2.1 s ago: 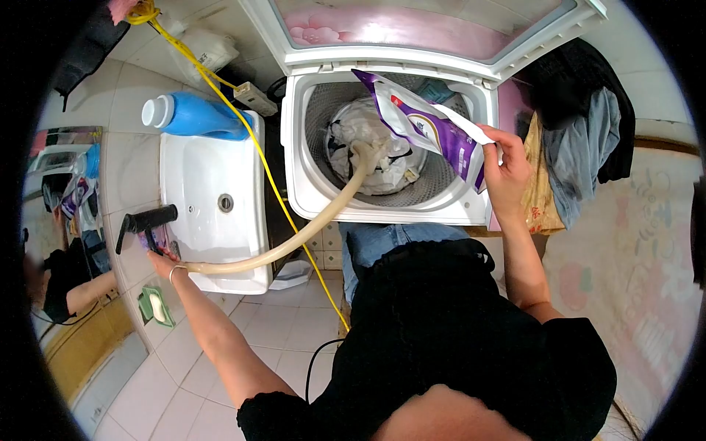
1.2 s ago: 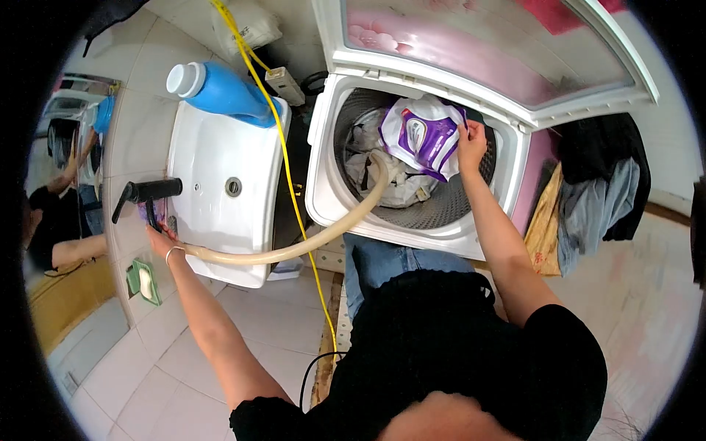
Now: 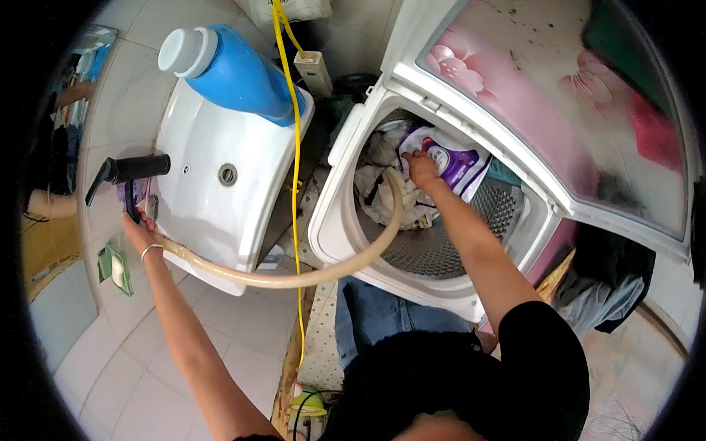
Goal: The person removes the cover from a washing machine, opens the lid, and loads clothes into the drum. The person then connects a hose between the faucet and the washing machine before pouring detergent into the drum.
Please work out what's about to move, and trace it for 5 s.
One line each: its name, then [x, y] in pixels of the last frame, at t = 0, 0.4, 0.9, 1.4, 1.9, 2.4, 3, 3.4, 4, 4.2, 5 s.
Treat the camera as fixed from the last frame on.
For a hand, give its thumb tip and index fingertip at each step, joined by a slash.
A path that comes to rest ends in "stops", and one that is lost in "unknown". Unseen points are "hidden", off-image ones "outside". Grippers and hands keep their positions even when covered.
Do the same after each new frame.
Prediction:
purple and white detergent pouch: [450, 161] [450, 161] [450, 161] [415, 145] [416, 143] [415, 143] [413, 143] [413, 145] [418, 159] [417, 163] [425, 166]
beige rubber hose: [298, 281] [308, 284] [309, 282] [313, 284] [315, 286] [316, 284] [318, 284] [322, 295] [325, 321] [325, 325] [328, 317]
right hand: [414, 168]/[402, 154] [396, 162]/[392, 156] [392, 166]/[381, 161] [388, 169]/[378, 166] [392, 170]/[383, 169] [390, 169]/[381, 168] [397, 169]/[385, 166] [406, 178]/[396, 171] [417, 195]/[411, 190] [415, 197]/[410, 193] [437, 187]/[426, 178]

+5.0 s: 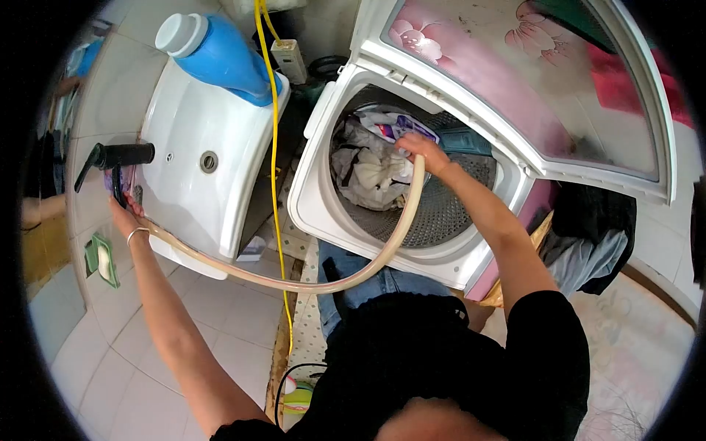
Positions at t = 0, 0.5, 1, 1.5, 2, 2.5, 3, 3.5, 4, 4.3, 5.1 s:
purple and white detergent pouch: [394, 127] [417, 125] [426, 124] [424, 128] [422, 127] [422, 128] [422, 128] [422, 129] [423, 126] [425, 126] [411, 129]
left hand: [111, 195]/[126, 193] [111, 194]/[125, 193] [108, 191]/[123, 188] [110, 190]/[124, 185] [109, 182]/[123, 188] stops
right hand: [410, 158]/[399, 149] [432, 147]/[424, 135] [435, 152]/[428, 139] [437, 157]/[429, 146] [436, 158]/[430, 151] [435, 156]/[430, 152] [436, 157]/[430, 150] [435, 157]/[430, 148] [434, 155]/[430, 145] [439, 156]/[433, 146] [439, 157]/[429, 144]

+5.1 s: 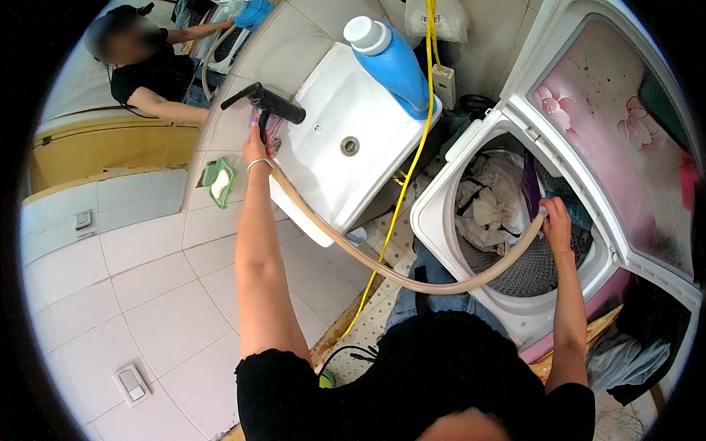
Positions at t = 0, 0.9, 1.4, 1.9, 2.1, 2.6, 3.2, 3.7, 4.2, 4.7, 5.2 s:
purple and white detergent pouch: [532, 184] [535, 188] [534, 188] [531, 185] [531, 187] [530, 187] [540, 195] [552, 218] stops
beige rubber hose: [395, 278] [401, 274] [394, 274] [389, 272] [389, 272] [403, 276] [390, 274] [390, 272] [393, 274] [379, 261] [359, 254]
right hand: [548, 218]/[543, 203] [548, 224]/[545, 208] [546, 223]/[542, 208] [545, 220]/[540, 207] [545, 221]/[541, 208] [545, 219]/[543, 208] [558, 219]/[562, 208] [561, 244]/[570, 235] [556, 238]/[550, 238] [500, 195]/[503, 195] [290, 198]/[295, 181]

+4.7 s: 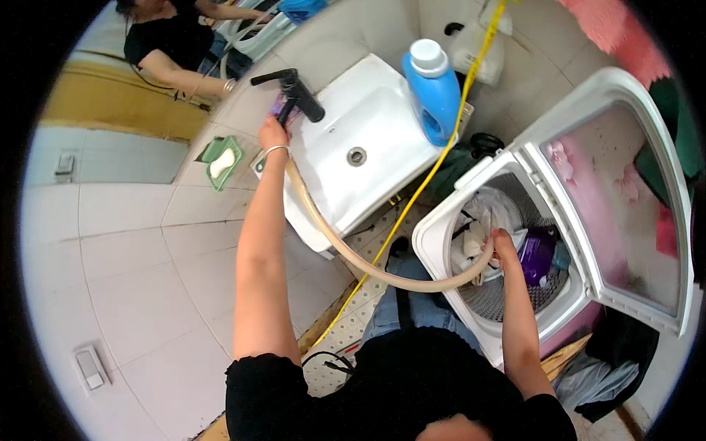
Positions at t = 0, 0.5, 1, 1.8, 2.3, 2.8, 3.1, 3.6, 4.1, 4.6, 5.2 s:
beige rubber hose: [375, 272] [357, 263] [335, 257] [341, 253] [336, 252] [341, 255] [345, 257] [347, 255] [338, 247] [348, 246] [381, 265]
left hand: [267, 112]/[286, 129] [271, 114]/[288, 127] [266, 124]/[285, 131] [292, 138]/[290, 144] [288, 143]/[284, 147] [297, 137]/[297, 148] [298, 139]/[302, 145] [297, 132]/[300, 137] [293, 135]/[292, 140] [298, 135]/[295, 143] [281, 118]/[291, 135]
right hand: [492, 227]/[493, 227] [295, 194]/[302, 178] [275, 186]/[279, 183] [285, 129]/[268, 125] [284, 123]/[265, 122] [288, 126]/[271, 126] [284, 126]/[268, 127] [283, 126]/[265, 126] [283, 124]/[265, 124] [293, 137]/[272, 120] [525, 282]/[540, 280]

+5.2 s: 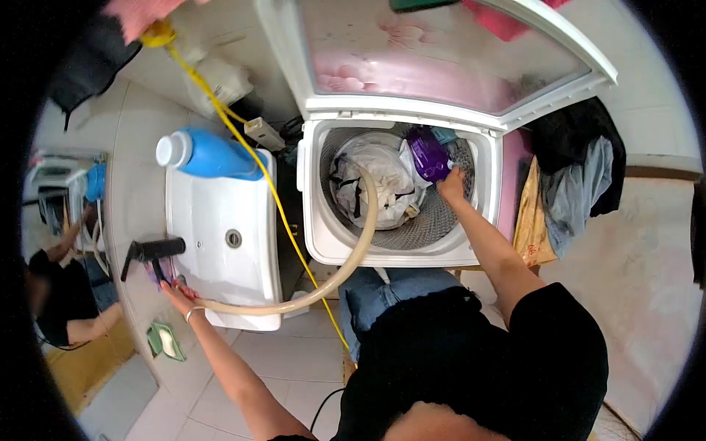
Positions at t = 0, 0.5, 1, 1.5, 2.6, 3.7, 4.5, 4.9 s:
purple and white detergent pouch: [426, 155] [422, 156] [423, 177] [451, 238] [508, 263] [427, 237] [430, 230] [428, 231]
beige rubber hose: [322, 292] [317, 297] [306, 297] [307, 293] [309, 294] [315, 294] stops
right hand: [440, 180]/[451, 165] [439, 155]/[439, 153] [460, 179]/[460, 177] [513, 235]/[510, 226] [528, 218]/[527, 217] [425, 243]/[408, 219] [447, 265]/[433, 250] [445, 274]/[429, 258]

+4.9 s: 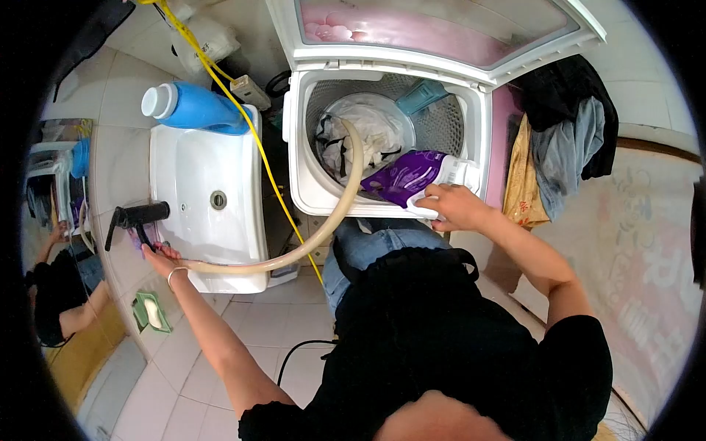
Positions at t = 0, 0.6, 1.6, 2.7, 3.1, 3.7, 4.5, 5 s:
purple and white detergent pouch: [417, 180] [422, 177] [421, 116] [461, 124] [466, 126] [467, 133] [459, 134] [442, 145]
right hand: [437, 222]/[420, 205] [442, 219]/[429, 207] [458, 113]/[466, 104] [515, 148]/[527, 145] [525, 155]/[537, 155] [523, 168]/[535, 168] [514, 168]/[526, 169] [489, 162]/[495, 158]

